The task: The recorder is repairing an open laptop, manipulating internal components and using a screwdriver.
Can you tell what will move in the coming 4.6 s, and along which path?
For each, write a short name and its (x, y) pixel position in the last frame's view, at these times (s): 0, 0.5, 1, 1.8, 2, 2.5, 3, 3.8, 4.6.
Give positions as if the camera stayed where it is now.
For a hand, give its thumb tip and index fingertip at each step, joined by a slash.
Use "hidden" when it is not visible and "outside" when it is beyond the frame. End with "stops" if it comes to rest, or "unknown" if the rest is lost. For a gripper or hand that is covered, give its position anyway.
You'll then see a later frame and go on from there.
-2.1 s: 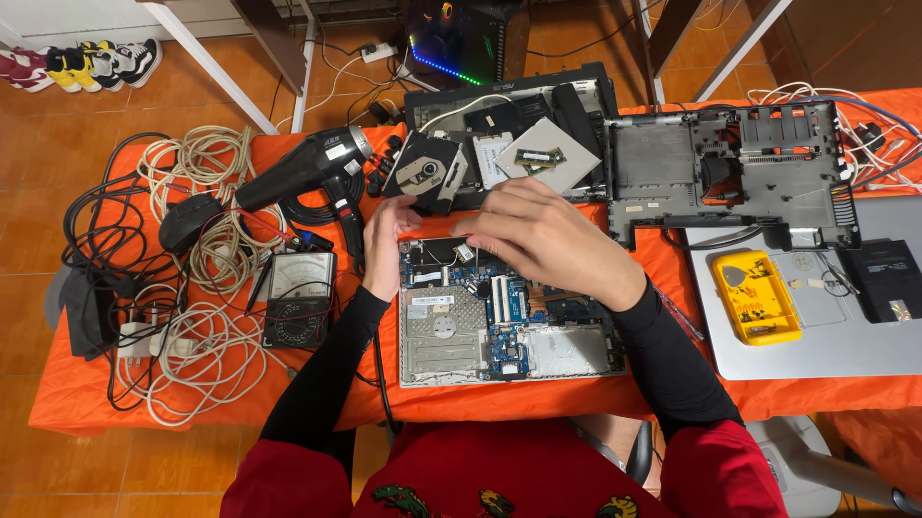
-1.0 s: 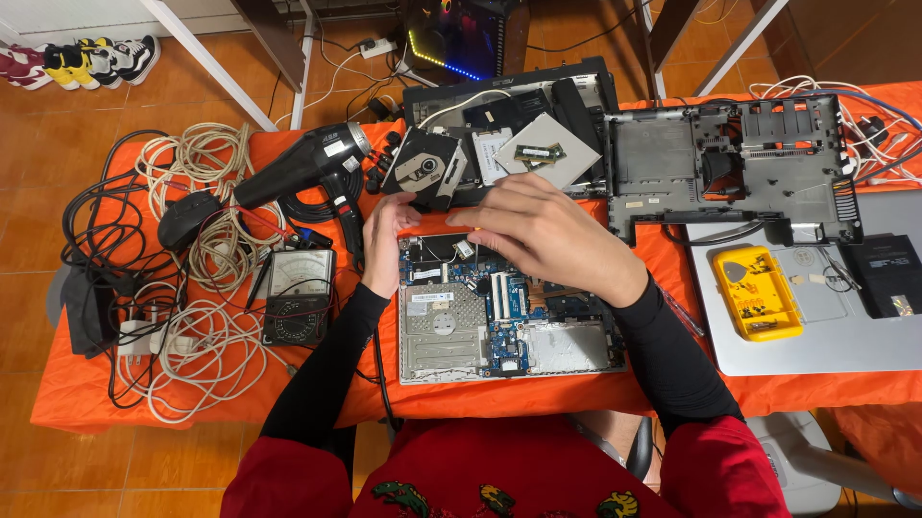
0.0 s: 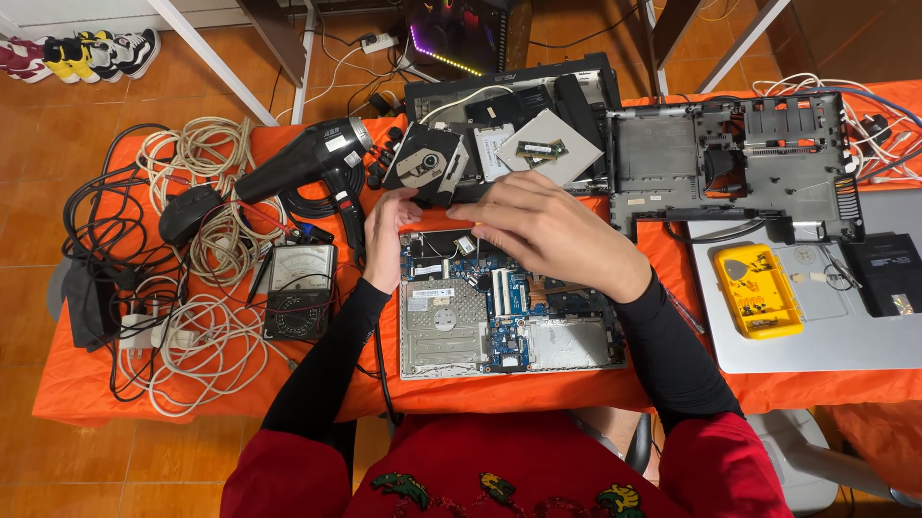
right hand: (477, 237)/(457, 211) (478, 239)/(458, 209) (483, 236)/(458, 210) (496, 235)/(465, 208) (492, 236)/(464, 211) (490, 238)/(465, 215) (490, 236)/(464, 212) (500, 232)/(481, 214) (503, 221)/(481, 211)

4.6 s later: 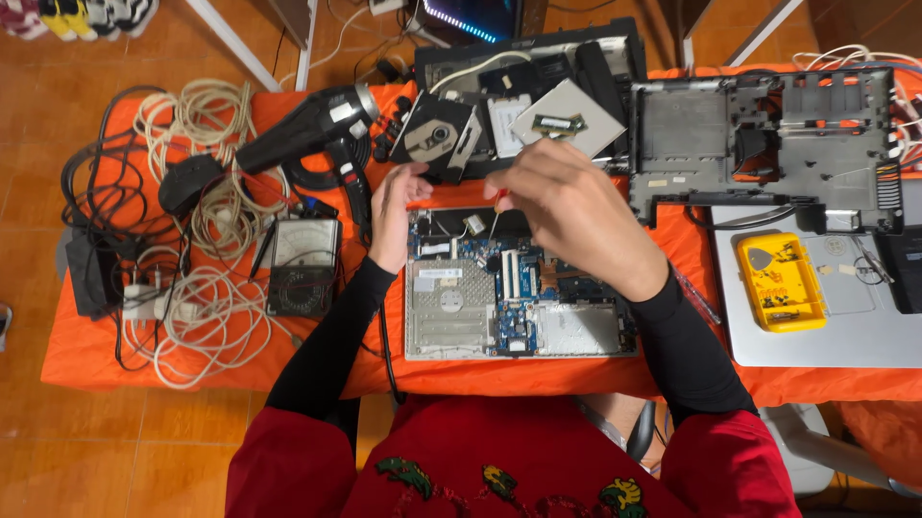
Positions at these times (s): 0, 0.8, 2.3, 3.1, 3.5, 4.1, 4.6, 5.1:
red and yellow screwdriver: (500, 206) (585, 139) (632, 181) stops
small wireless card with white label: (474, 224) (474, 224) (453, 235) stops
left hand: (403, 171)/(426, 168) (467, 240)/(456, 232) (448, 259)/(449, 238) stops
right hand: (517, 201)/(493, 189) (612, 131)/(615, 115) (667, 174)/(670, 163) (666, 174)/(670, 163) (671, 168)/(672, 152) stops

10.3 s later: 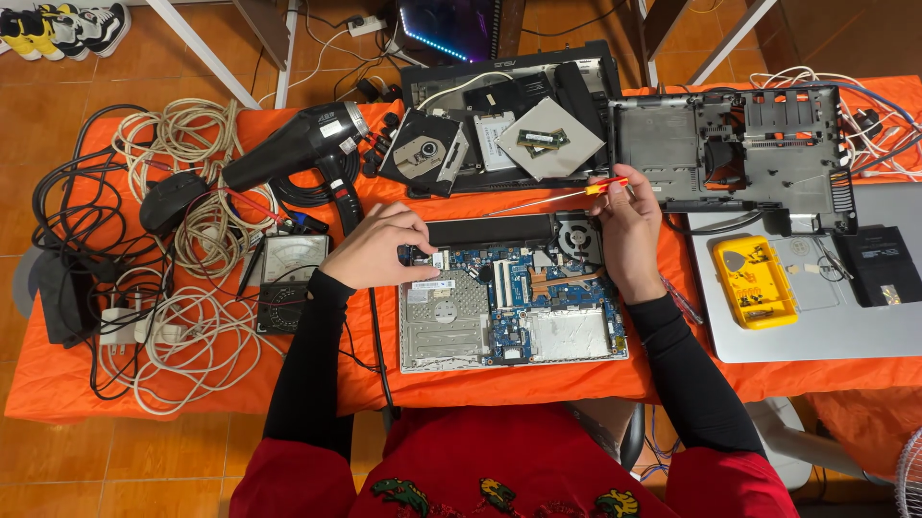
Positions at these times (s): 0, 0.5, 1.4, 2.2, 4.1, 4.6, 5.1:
left hand: (433, 276)/(427, 260) (428, 258)/(426, 256) (427, 252)/(428, 251) (429, 254)/(423, 239) (430, 255)/(422, 250) (432, 257)/(421, 249) (433, 258)/(421, 242)

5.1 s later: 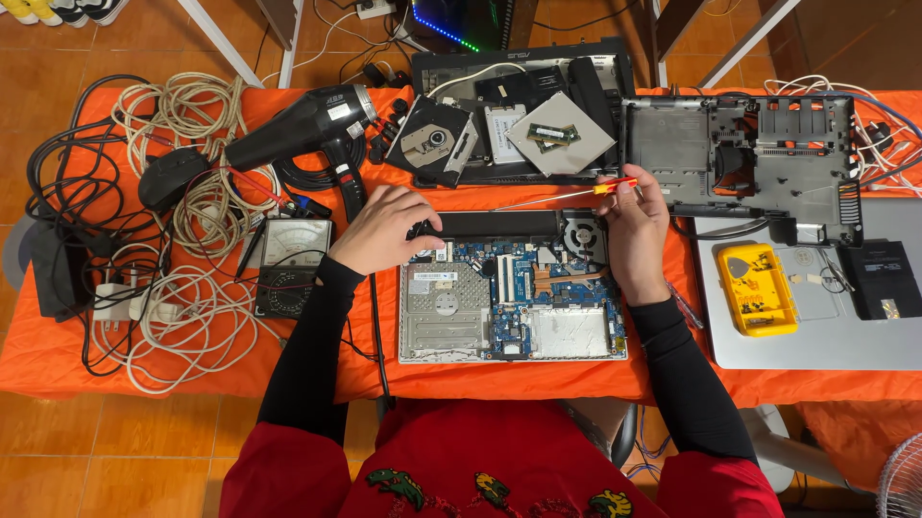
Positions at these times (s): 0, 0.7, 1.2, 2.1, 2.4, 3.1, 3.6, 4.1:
red and yellow screwdriver: (592, 190) (594, 190) (629, 186) (639, 178) (639, 178) (665, 172) (822, 289) (785, 335)
left hand: (441, 250)/(430, 233) (441, 249)/(431, 232) (443, 247)/(435, 219) (443, 241)/(432, 214) (442, 241)/(434, 212) (443, 237)/(437, 213) (439, 240)/(433, 216) (435, 245)/(429, 222)
right hand: (626, 185)/(623, 169) (628, 185)/(627, 168) (665, 174)/(657, 151) (679, 162)/(659, 164) (680, 166)/(664, 166) (708, 166)/(694, 164) (864, 320)/(843, 304) (811, 363)/(793, 346)

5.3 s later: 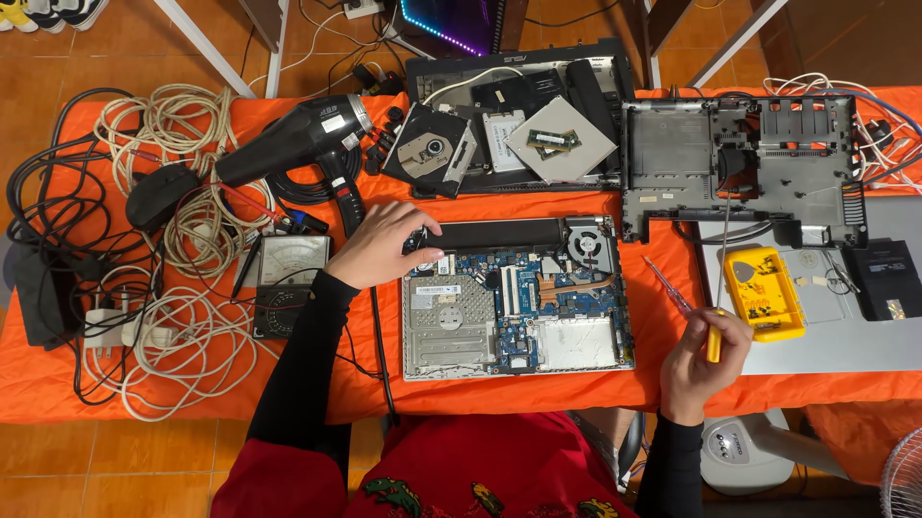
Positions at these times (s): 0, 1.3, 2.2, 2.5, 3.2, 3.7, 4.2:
red and yellow screwdriver: (717, 309) (820, 373) (870, 401) (852, 389) (832, 377) (826, 384) (834, 393)
left hand: (440, 259)/(433, 236) (442, 256)/(436, 235) (453, 261)/(450, 237) (455, 261)/(452, 239) (446, 258)/(442, 237) stops
right hand: (698, 317)/(710, 317) (844, 396)/(829, 380) (894, 425)/(890, 420) (873, 407)/(864, 400) (855, 406)/(819, 399) (844, 407)/(816, 402) (847, 407)/(834, 400)

